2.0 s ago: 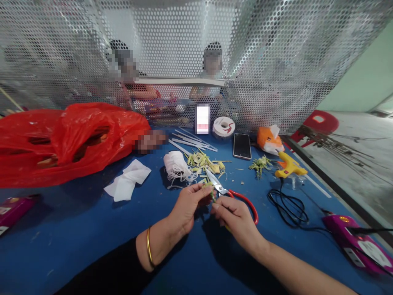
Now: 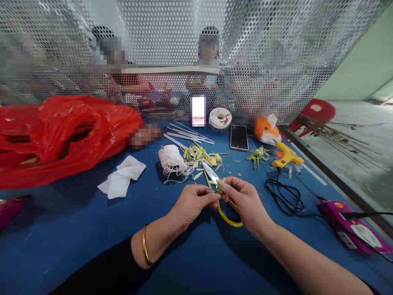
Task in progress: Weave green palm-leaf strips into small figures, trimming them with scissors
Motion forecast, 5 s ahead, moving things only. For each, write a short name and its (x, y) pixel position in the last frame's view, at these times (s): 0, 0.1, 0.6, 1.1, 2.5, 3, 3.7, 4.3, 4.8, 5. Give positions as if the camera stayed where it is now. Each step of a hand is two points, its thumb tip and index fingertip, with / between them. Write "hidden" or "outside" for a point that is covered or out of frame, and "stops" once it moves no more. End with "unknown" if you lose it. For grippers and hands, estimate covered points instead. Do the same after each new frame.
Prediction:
small woven green palm-leaf figure: (219, 188) (219, 189) (218, 193) (219, 187) (214, 184) (205, 175) (207, 179) stops
left hand: (227, 195)/(220, 201) (228, 197)/(220, 204) (222, 202)/(220, 211) (225, 193)/(219, 200) (213, 179)/(215, 181) (212, 179)/(210, 180) (214, 183)/(210, 179) (212, 181)/(207, 182) (215, 184)/(206, 187) (215, 184)/(205, 187)
right hand: (219, 182)/(222, 191) (218, 182)/(222, 191) (216, 184)/(221, 194) (218, 181)/(223, 193) (214, 186)/(218, 196) (213, 190)/(214, 199) (212, 196)/(210, 201) (216, 191)/(216, 198) stops

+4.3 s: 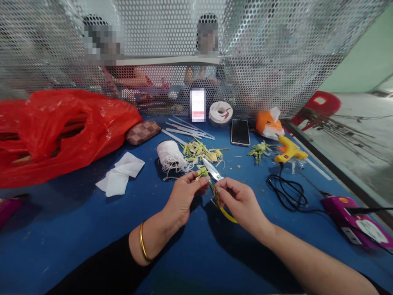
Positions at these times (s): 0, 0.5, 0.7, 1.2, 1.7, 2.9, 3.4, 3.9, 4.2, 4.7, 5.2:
small woven green palm-leaf figure: (204, 175) (206, 177) (206, 177) (204, 175) (205, 174) (219, 181) (221, 176) (220, 175) (220, 174) (217, 174) (210, 180)
left hand: (212, 177)/(207, 178) (215, 181)/(206, 184) (215, 181)/(205, 184) (213, 178)/(208, 181) (212, 177)/(208, 180) (215, 183)/(216, 187) (216, 183)/(218, 184) (217, 188)/(217, 189) (218, 189)/(217, 188) (219, 185)/(216, 187) (213, 192)/(214, 194)
right hand: (217, 188)/(217, 194) (218, 188)/(215, 195) (219, 188)/(217, 197) (218, 188)/(219, 198) (213, 190)/(215, 196) (221, 189)/(220, 196) (217, 180)/(214, 188) (217, 183)/(220, 187) (217, 183)/(219, 186) (218, 183)/(217, 184) (217, 188)/(215, 190)

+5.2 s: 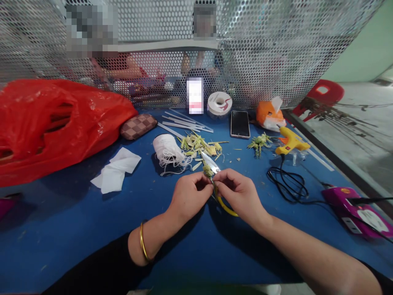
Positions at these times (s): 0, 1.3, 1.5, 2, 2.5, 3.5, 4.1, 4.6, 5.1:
small woven green palm-leaf figure: (209, 174) (204, 168) (202, 167) (204, 168) (205, 169) (203, 167) (204, 168) (208, 174) (204, 176)
left hand: (212, 186)/(213, 188) (212, 173)/(208, 178) (212, 172)/(208, 178) (212, 172)/(208, 178) (213, 173)/(208, 179) (210, 171)/(206, 179) (211, 173)/(206, 180) (219, 182)/(214, 177) (221, 185)/(215, 177)
right hand: (215, 182)/(214, 184) (208, 186)/(213, 188) (213, 185)/(214, 191) (214, 184)/(213, 194) (214, 185)/(212, 192) (211, 187)/(211, 189) (218, 182)/(216, 189) (220, 180)/(217, 185) (219, 179)/(218, 185)

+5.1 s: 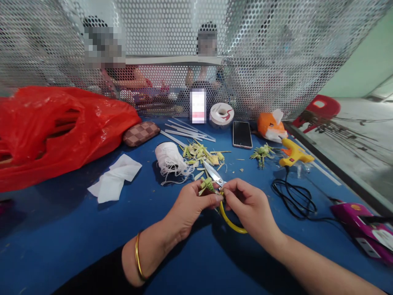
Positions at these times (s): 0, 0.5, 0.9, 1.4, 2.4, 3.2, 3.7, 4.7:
left hand: (226, 198)/(219, 188) (226, 195)/(220, 187) (229, 198)/(224, 188) (226, 199)/(222, 187) (215, 200)/(217, 184) (210, 201)/(214, 180) (210, 202)/(215, 181) (220, 192)/(214, 192)
right hand: (224, 191)/(223, 197) (220, 191)/(221, 195) (221, 189)/(224, 200) (221, 189)/(223, 199) (217, 195)/(214, 199) (220, 199)/(217, 201) (219, 199)/(216, 201) (221, 193)/(219, 197)

